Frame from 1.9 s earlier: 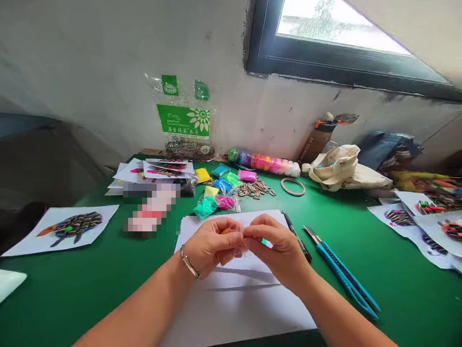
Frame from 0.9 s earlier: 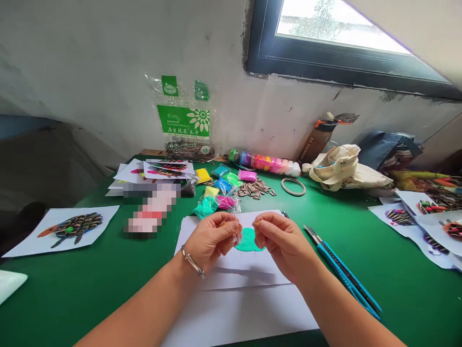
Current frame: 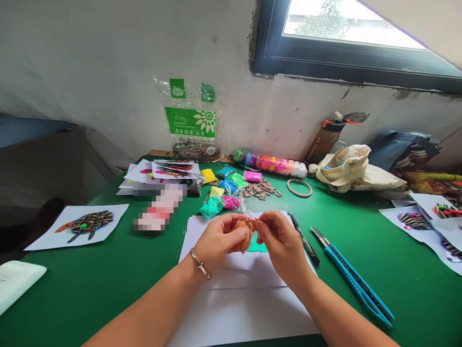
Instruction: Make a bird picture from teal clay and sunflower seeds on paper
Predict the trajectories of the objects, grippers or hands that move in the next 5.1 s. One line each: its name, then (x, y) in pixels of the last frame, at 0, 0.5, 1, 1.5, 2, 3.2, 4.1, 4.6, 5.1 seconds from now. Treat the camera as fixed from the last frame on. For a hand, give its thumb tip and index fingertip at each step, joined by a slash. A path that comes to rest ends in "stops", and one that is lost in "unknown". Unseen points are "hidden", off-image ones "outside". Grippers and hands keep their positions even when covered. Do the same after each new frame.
clear bag of orange clay: (243, 234) (230, 220) (229, 215) (229, 215) (226, 219) (218, 201) stops
small piece of orange clay: (253, 224) (258, 220) (251, 222) (244, 223) hidden (236, 221) hidden hidden hidden
left hand: (254, 228)/(252, 222) (225, 210)/(226, 195) (256, 231)/(257, 234) (249, 223)/(250, 226) (223, 201)/(221, 205) (238, 216)/(241, 222) (244, 219)/(243, 232) stops
right hand: (258, 223)/(259, 226) (262, 216)/(257, 221) (252, 227)/(249, 231) (250, 237)/(237, 225) (235, 214)/(237, 214) (240, 226)/(230, 222) (238, 230)/(233, 226) (241, 228)/(238, 222) (242, 225)/(238, 225)

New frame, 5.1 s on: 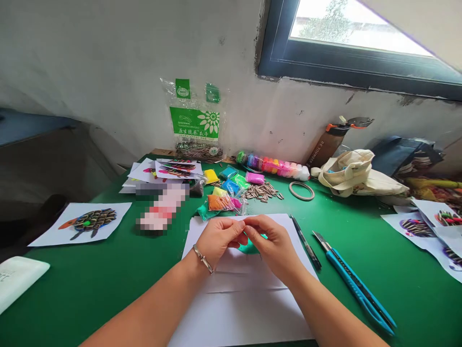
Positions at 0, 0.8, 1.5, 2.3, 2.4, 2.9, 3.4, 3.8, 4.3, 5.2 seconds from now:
left hand: (249, 221)/(249, 235) (241, 211)/(241, 223) (253, 229)/(250, 236) (250, 227)/(247, 236) (250, 226)/(248, 238) (252, 231)/(247, 240) (244, 218)/(241, 227) (247, 231)/(246, 233) (247, 232)/(243, 239) (231, 221)/(231, 232)
right hand: (246, 227)/(241, 226) (250, 225)/(246, 230) (249, 226)/(248, 226) (250, 226)/(244, 233) (249, 228)/(247, 234) (247, 227)/(243, 227) (248, 229)/(249, 235) (246, 229)/(243, 235) (246, 228)/(242, 233) (237, 245)/(234, 252)

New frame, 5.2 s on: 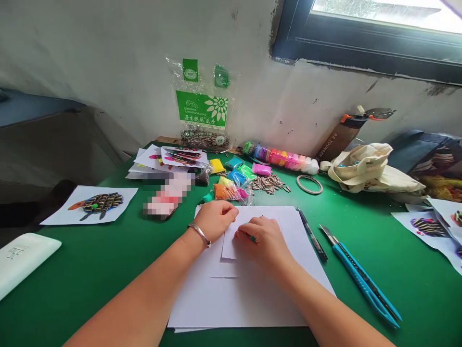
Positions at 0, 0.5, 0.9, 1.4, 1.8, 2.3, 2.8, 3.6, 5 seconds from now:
left hand: (237, 210)/(237, 221) (247, 226)/(245, 225) (234, 228)/(233, 229) (233, 232)/(234, 230) (235, 231)/(232, 231) (235, 232)/(232, 231) (237, 232)/(233, 229) (233, 229)/(233, 226) (231, 222)/(233, 224)
right hand: (241, 233)/(238, 240) (243, 228)/(239, 234) (242, 231)/(239, 241) (241, 234)/(240, 232) (249, 235)/(241, 243) (249, 236)/(240, 241) (248, 237)/(242, 245) (249, 245)/(237, 240) (249, 238)/(238, 237)

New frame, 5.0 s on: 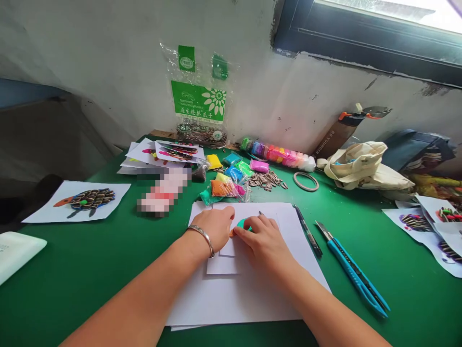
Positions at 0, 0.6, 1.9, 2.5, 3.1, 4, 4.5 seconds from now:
right hand: (247, 235)/(236, 234) (250, 242)/(234, 235) (246, 249)/(233, 235) (241, 286)/(226, 269) (243, 259)/(236, 232) (239, 258)/(233, 232) (239, 258)/(233, 231)

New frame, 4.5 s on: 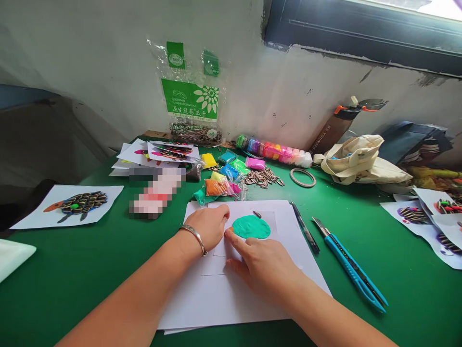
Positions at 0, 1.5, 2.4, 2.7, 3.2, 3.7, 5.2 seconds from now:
left hand: (224, 216)/(227, 220) (224, 217)/(227, 220) (224, 217)/(226, 220) (224, 217)/(226, 221) (224, 217)/(226, 221) (229, 231)/(229, 221) (223, 228)/(230, 220)
right hand: (234, 258)/(228, 231) (234, 258)/(228, 231) (242, 259)/(229, 235) (251, 234)/(243, 227) (259, 215)/(254, 217) (263, 212)/(258, 215) (236, 233)/(228, 236)

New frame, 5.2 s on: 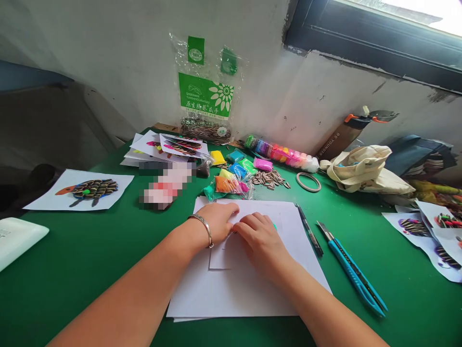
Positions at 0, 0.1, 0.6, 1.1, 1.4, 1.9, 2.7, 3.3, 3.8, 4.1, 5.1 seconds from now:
left hand: (231, 224)/(237, 217) (231, 225)/(237, 216) (240, 225)/(237, 216) (240, 223)/(237, 214) (235, 220)/(236, 214) (241, 223)/(235, 214) (242, 222)/(237, 214) (235, 217)/(235, 212) (227, 216)/(231, 225) (228, 227)/(232, 230) (230, 237)/(232, 227)
right hand: (243, 230)/(235, 232) (244, 229)/(235, 231) (268, 213)/(260, 215) (278, 210)/(272, 209) (279, 210)/(273, 208) (275, 210)/(269, 209) stops

